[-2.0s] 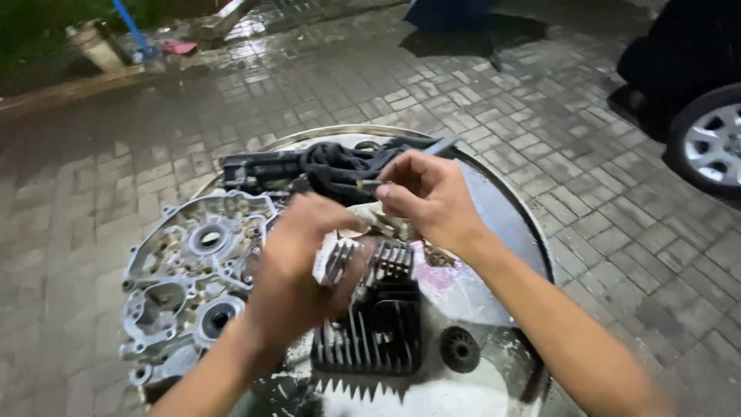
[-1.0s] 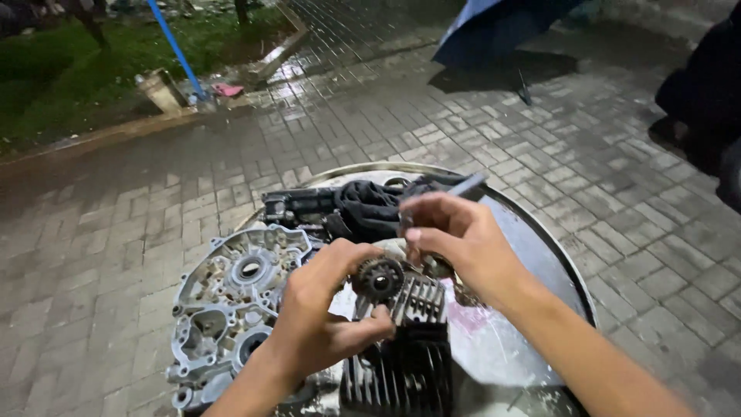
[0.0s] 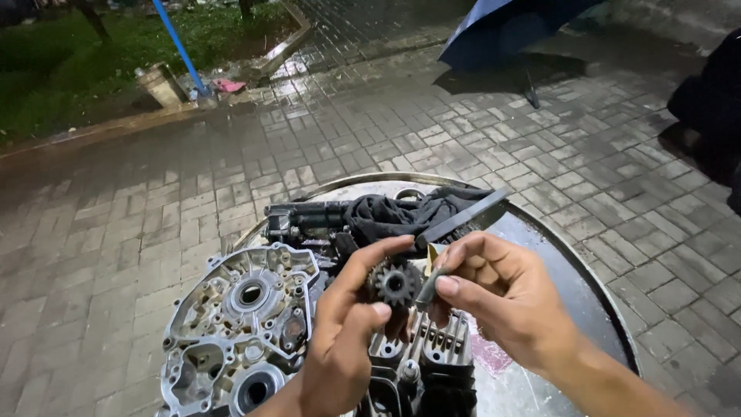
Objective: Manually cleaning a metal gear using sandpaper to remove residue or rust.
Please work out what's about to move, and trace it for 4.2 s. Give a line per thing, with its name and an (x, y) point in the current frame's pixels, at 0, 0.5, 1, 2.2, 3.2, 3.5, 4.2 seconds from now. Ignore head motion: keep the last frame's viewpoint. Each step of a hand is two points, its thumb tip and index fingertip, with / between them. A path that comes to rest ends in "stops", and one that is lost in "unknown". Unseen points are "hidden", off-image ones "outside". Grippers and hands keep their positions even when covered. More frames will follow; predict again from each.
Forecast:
small dark metal gear: (394, 284) (421, 297) (402, 303) (395, 334) (381, 325) (387, 338) (386, 316)
small folded grey sandpaper piece: (430, 287) (452, 313) (432, 321) hidden (410, 328) (408, 331) (416, 301)
left hand: (381, 306)/(410, 244) (403, 325)/(424, 255) (378, 296)/(417, 252) (390, 290)/(421, 326) (339, 279)/(406, 313) (362, 285)/(409, 321) (368, 285)/(406, 295)
right hand: (443, 286)/(449, 271) (464, 314)/(465, 297) (441, 332)/(458, 320) (416, 344)/(402, 323) (414, 340)/(414, 315) (410, 338)/(414, 315) (428, 311)/(426, 295)

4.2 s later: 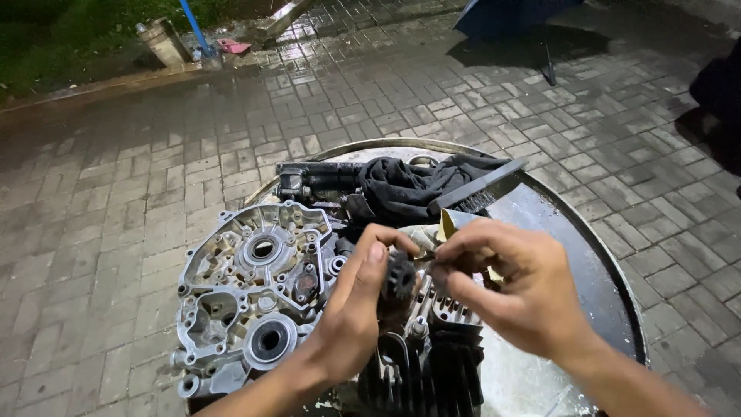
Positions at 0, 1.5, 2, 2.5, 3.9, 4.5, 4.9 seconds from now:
small dark metal gear: (397, 277) (382, 285) (377, 293) (388, 308) (412, 182) (411, 196) (410, 231)
small folded grey sandpaper piece: (426, 265) (405, 303) (401, 311) (405, 332) (444, 164) (443, 198) (431, 247)
left hand: (380, 247)/(416, 260) (343, 256)/(403, 269) (338, 247)/(400, 278) (343, 265)/(409, 293) (438, 213)/(428, 148) (433, 224)/(429, 166) (431, 262)/(425, 201)
right hand: (437, 275)/(436, 260) (411, 305)/(413, 292) (404, 314)/(410, 304) (404, 324)/(431, 322) (454, 164)/(454, 159) (441, 210)/(430, 188) (430, 244)/(433, 241)

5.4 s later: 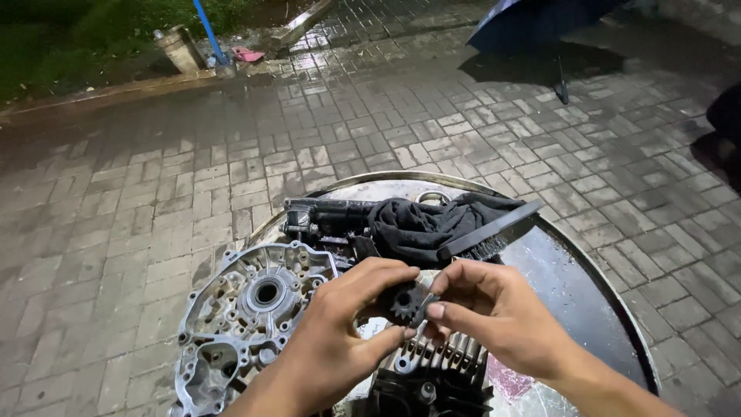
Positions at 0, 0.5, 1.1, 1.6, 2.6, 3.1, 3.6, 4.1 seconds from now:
small dark metal gear: (404, 302) (401, 283) (408, 292) (417, 304) (417, 303) (404, 302) (410, 300) (415, 307)
small folded grey sandpaper piece: (424, 310) (424, 293) (430, 305) (438, 292) (441, 322) (456, 267) (444, 297) (445, 307)
left hand: (412, 334)/(419, 271) (410, 316)/(420, 259) (420, 322)/(429, 266) (424, 338)/(437, 269) (416, 339)/(433, 245) (414, 334)/(429, 275) (420, 335)/(419, 250) (416, 339)/(415, 281)
right hand: (427, 313)/(435, 303) (430, 294)/(440, 277) (429, 307)/(430, 295) (443, 297)/(440, 284) (440, 325)/(446, 313) (463, 282)/(470, 278) (444, 317)/(437, 269) (444, 313)/(453, 310)

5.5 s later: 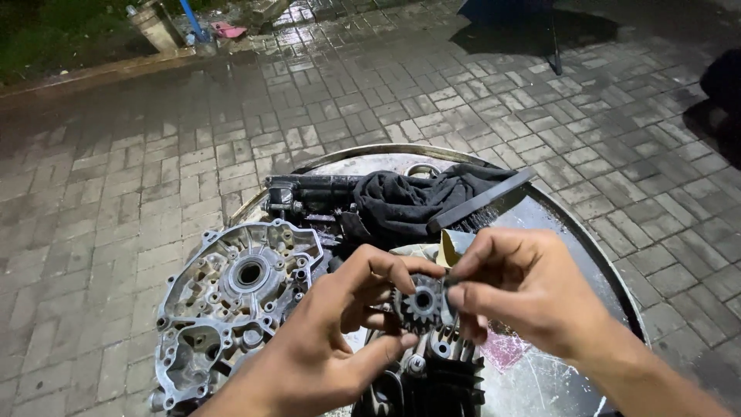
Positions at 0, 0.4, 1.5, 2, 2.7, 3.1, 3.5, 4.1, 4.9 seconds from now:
small folded grey sandpaper piece: (448, 290) (443, 306) (445, 312) (452, 285) (452, 292) (448, 309) (455, 290) (448, 293) (442, 321)
left hand: (414, 336)/(408, 299) (409, 331)/(401, 294) (411, 329)/(394, 303) (414, 332)/(391, 308) (416, 338)/(387, 312) (408, 333)/(388, 310) (419, 340)/(399, 313) (434, 342)/(428, 283) (429, 333)/(406, 311)
right hand: (448, 297)/(461, 291) (444, 303)/(461, 297) (443, 315)/(465, 313) (449, 291)/(473, 289) (449, 300)/(456, 292) (452, 313)/(461, 307) (454, 294)/(475, 285) (449, 300)/(466, 287) (441, 320)/(465, 316)

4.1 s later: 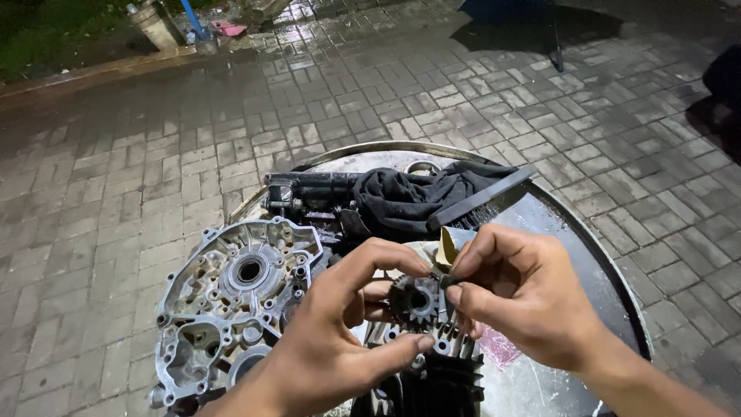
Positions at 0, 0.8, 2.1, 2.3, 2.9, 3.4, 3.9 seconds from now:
small dark metal gear: (415, 300) (420, 297) (423, 300) (422, 298) (424, 304) (404, 278) (401, 276)
small folded grey sandpaper piece: (447, 290) (440, 317) (450, 296) (448, 300) (452, 289) (445, 263) (438, 280)
left hand: (432, 337)/(426, 279) (427, 329)/(403, 307) (427, 332)/(393, 319) (424, 332)/(390, 319) (426, 335)/(385, 322) (412, 315)/(368, 292) (412, 311)/(365, 293)
right hand: (447, 296)/(465, 284) (440, 317)/(464, 312) (444, 300)/(470, 300) (447, 306)/(465, 311) (450, 293)/(481, 292) (444, 280)/(453, 253) (438, 310)/(435, 285)

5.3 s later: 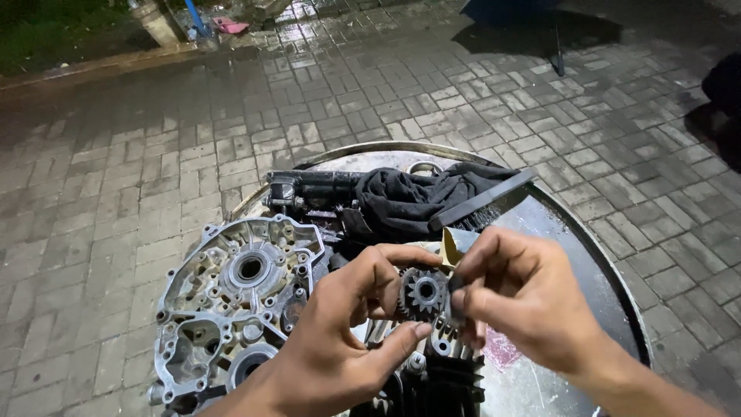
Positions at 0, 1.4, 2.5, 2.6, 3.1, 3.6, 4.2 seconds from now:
small folded grey sandpaper piece: (455, 294) (453, 320) (447, 323) (456, 297) (454, 301) (454, 322) (469, 296)
left hand: (426, 326)/(385, 315) (431, 334)/(384, 322) (428, 329)/(378, 321) (430, 329)/(379, 322) (430, 334)/(378, 318) (432, 340)/(376, 323) (421, 330)/(363, 316)
right hand: (452, 299)/(461, 288) (448, 321)/(469, 314) (444, 328)/(468, 318) (450, 295)/(471, 295) (455, 297)/(464, 305) (454, 318)/(466, 323) (472, 297)/(487, 307)

